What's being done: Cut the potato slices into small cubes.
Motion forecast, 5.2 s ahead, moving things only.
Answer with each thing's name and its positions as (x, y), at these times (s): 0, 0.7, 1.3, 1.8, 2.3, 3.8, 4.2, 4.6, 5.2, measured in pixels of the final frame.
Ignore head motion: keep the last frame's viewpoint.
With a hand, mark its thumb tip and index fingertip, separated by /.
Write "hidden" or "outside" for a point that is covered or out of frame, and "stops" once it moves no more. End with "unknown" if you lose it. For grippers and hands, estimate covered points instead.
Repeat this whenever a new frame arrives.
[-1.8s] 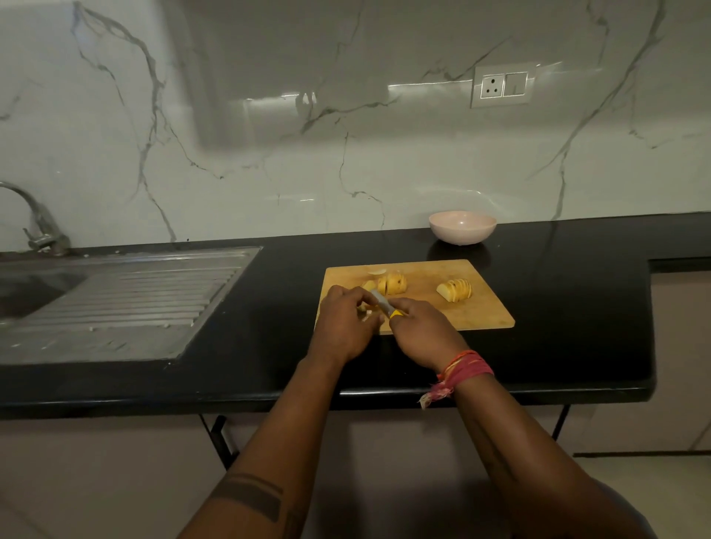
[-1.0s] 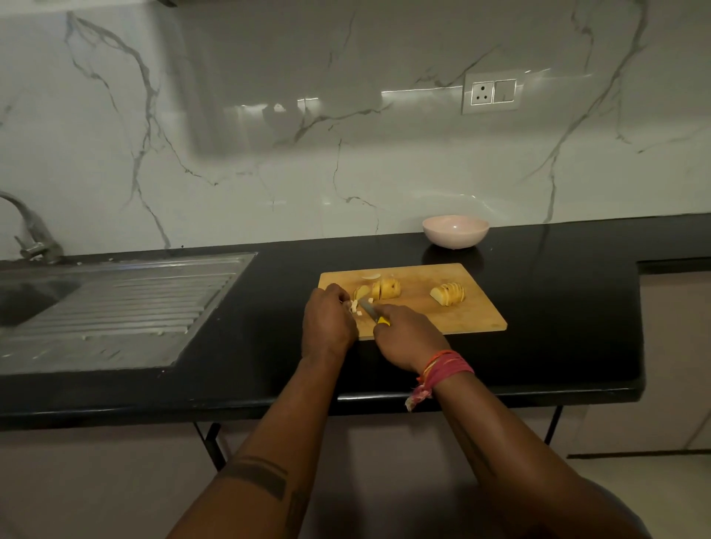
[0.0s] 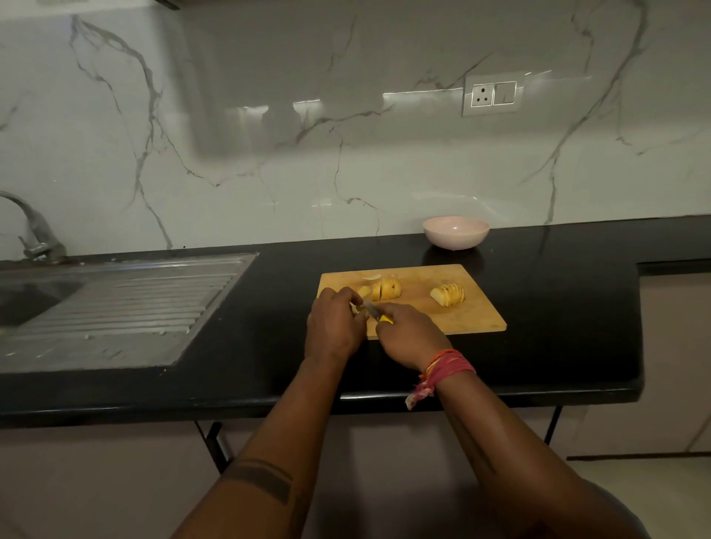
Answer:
small knife with yellow handle: (379, 316) (435, 295) (464, 292) (457, 295) (432, 310) (429, 317) (432, 314) (420, 307) (429, 318)
pale potato slices: (437, 295) (441, 293) (444, 292) (429, 292) (418, 307) stops
left hand: (364, 310)/(360, 302) (407, 294)/(409, 292) (447, 297)/(434, 282) (440, 294)/(427, 283) (418, 310)/(414, 300) (416, 308)/(422, 298) (416, 308)/(415, 301) stops
right hand: (379, 319)/(368, 302) (440, 301)/(434, 280) (468, 304)/(465, 277) (460, 308)/(454, 278) (434, 322)/(432, 283) (429, 341)/(431, 308) (433, 334)/(431, 297) (420, 323)/(416, 293) (432, 339)/(430, 305)

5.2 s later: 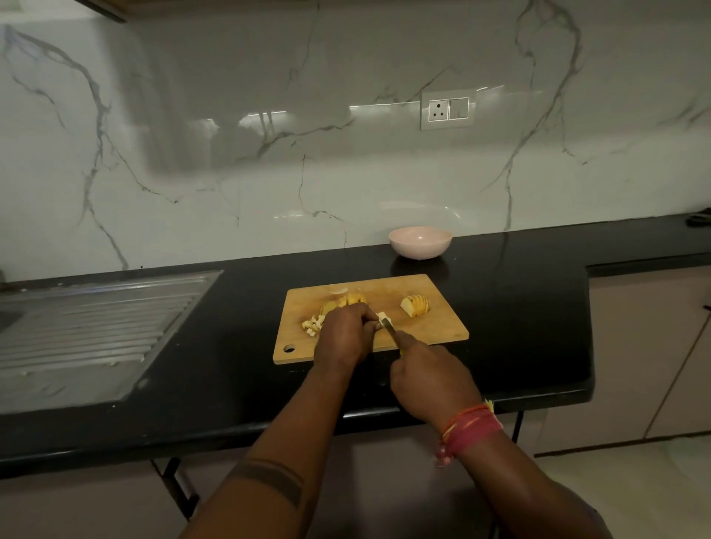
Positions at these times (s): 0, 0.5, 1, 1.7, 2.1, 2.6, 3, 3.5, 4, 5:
small knife with yellow handle: (392, 332) (381, 320) (384, 328) (410, 321) (403, 325) (393, 325) (396, 321) (390, 323) (393, 324) (382, 322)
left hand: (377, 320)/(376, 317) (377, 321)/(377, 317) (376, 319)/(376, 318) (404, 321)/(375, 301) (375, 323)/(376, 299) (376, 321)/(372, 299) (377, 321)/(371, 299) (372, 320)/(371, 300) (377, 321)/(370, 306) (373, 316)/(376, 308)
right hand: (396, 354)/(393, 319) (384, 341)/(380, 308) (387, 352)/(384, 322) (415, 331)/(404, 300) (405, 336)/(397, 309) (397, 338)/(388, 309) (397, 335)/(391, 301) (392, 340)/(387, 308) (395, 339)/(387, 305) (382, 339)/(380, 309)

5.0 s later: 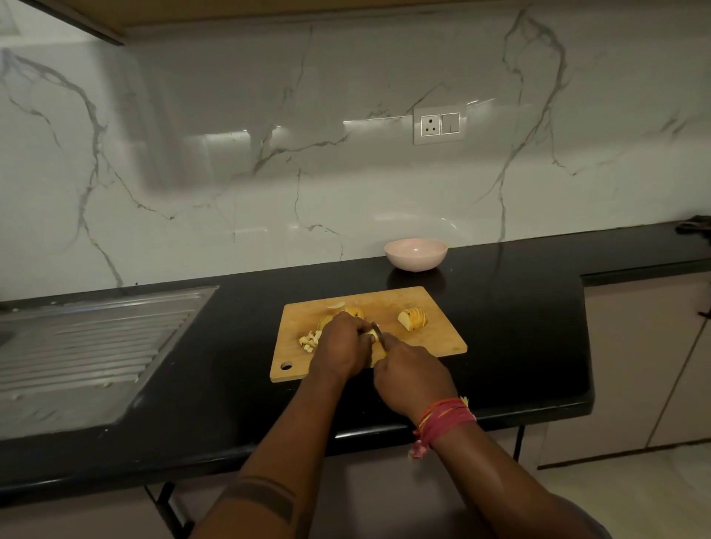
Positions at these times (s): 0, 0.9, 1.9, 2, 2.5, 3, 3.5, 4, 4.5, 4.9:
small knife with yellow handle: (380, 337) (390, 346) (377, 340) (379, 343) (382, 342) (370, 335) (383, 346) (366, 337) (370, 343) (378, 345)
left hand: (371, 331)/(373, 322) (373, 333)/(371, 323) (368, 331)/(371, 328) (369, 332)/(369, 327) (366, 339)/(361, 327) (364, 334)/(366, 329) (364, 337)/(359, 325) (359, 333)/(361, 333) (362, 333)/(361, 332) (358, 336)/(352, 324)
right hand: (381, 355)/(378, 324) (393, 363)/(386, 325) (377, 359)/(375, 340) (380, 366)/(378, 341) (383, 359)/(379, 322) (371, 355)/(368, 329) (386, 364)/(379, 328) (367, 356)/(363, 335) (372, 363)/(369, 337) (381, 360)/(375, 326)

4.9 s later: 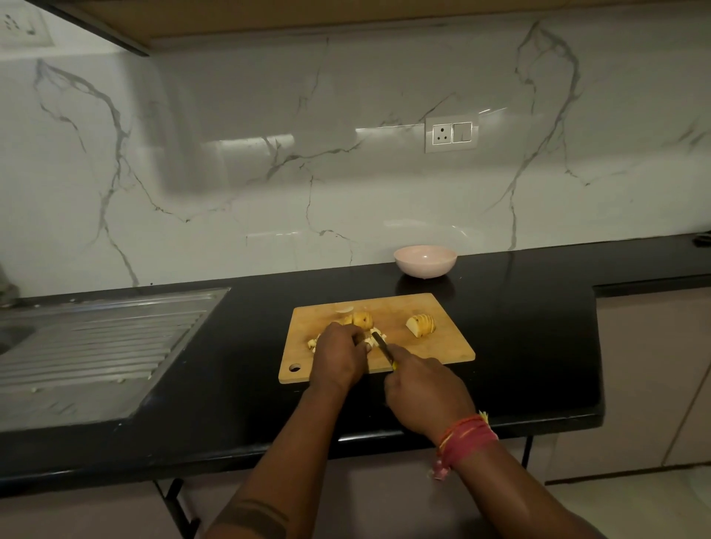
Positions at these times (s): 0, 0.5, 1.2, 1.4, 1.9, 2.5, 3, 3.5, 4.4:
small knife with yellow handle: (386, 350) (370, 346) (395, 348) (400, 343) (359, 349) (363, 347) (370, 348) (353, 354) (352, 352)
pale potato slices: (374, 338) (376, 337) (375, 339) (376, 338) (353, 347) (348, 347) (344, 348) (340, 345) (336, 344)
left hand: (366, 341)/(360, 329) (363, 339)/(365, 337) (354, 335)/(359, 333) (361, 339)/(362, 331) (354, 346)/(351, 326) (346, 344)/(342, 329) (346, 340)/(343, 332) (326, 340)/(328, 336) (321, 345)/(327, 336)
right hand: (389, 364)/(383, 331) (372, 367)/(371, 337) (400, 360)/(388, 322) (400, 357)/(393, 324) (366, 366)/(354, 346) (366, 358)/(358, 333) (369, 357)/(365, 328) (356, 367)/(347, 335) (356, 362)/(346, 332)

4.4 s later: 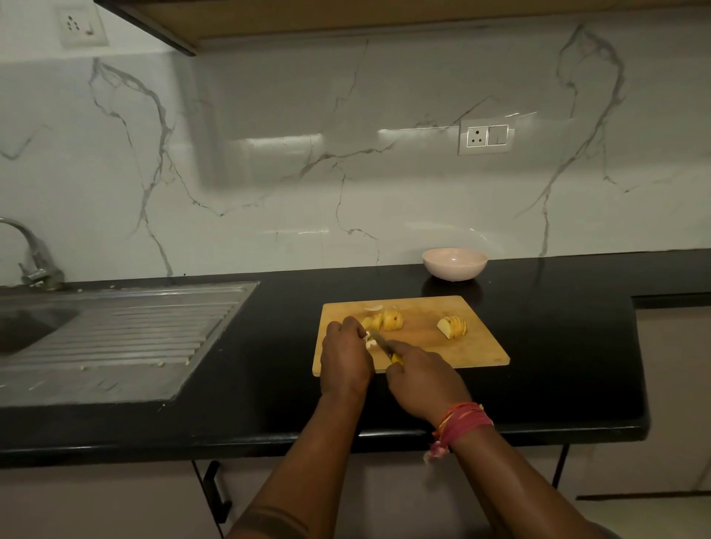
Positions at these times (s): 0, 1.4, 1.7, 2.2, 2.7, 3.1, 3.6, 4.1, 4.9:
small knife with yellow handle: (388, 349) (404, 321) (406, 321) (411, 321) (432, 330) (425, 339) stops
potato end piece with skin: (396, 320) (396, 320) (396, 320) (394, 319) (406, 343) stops
left hand: (354, 341)/(360, 332) (365, 317)/(363, 304) (361, 310)/(362, 302) (379, 303)/(388, 296) (406, 341)/(412, 334) (410, 344)/(407, 326) (413, 343)/(410, 334) (407, 333)/(408, 333) (398, 339)/(401, 337)
right hand: (392, 359)/(381, 329) (408, 331)/(402, 308) (409, 330)/(405, 307) (412, 329)/(406, 305) (435, 340)/(434, 312) (426, 356)/(427, 320) stops

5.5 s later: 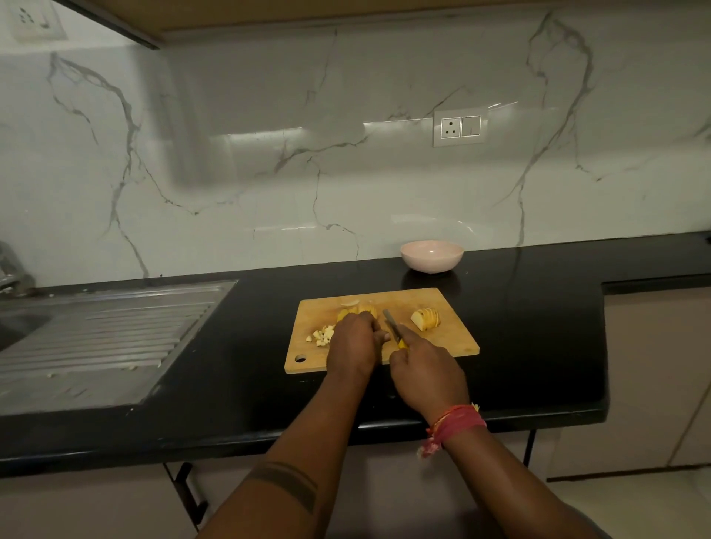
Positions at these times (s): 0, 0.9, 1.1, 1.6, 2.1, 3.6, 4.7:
left hand: (387, 330)/(377, 328) (380, 334)/(380, 326) (387, 337)/(387, 325) (388, 335)/(388, 323) stops

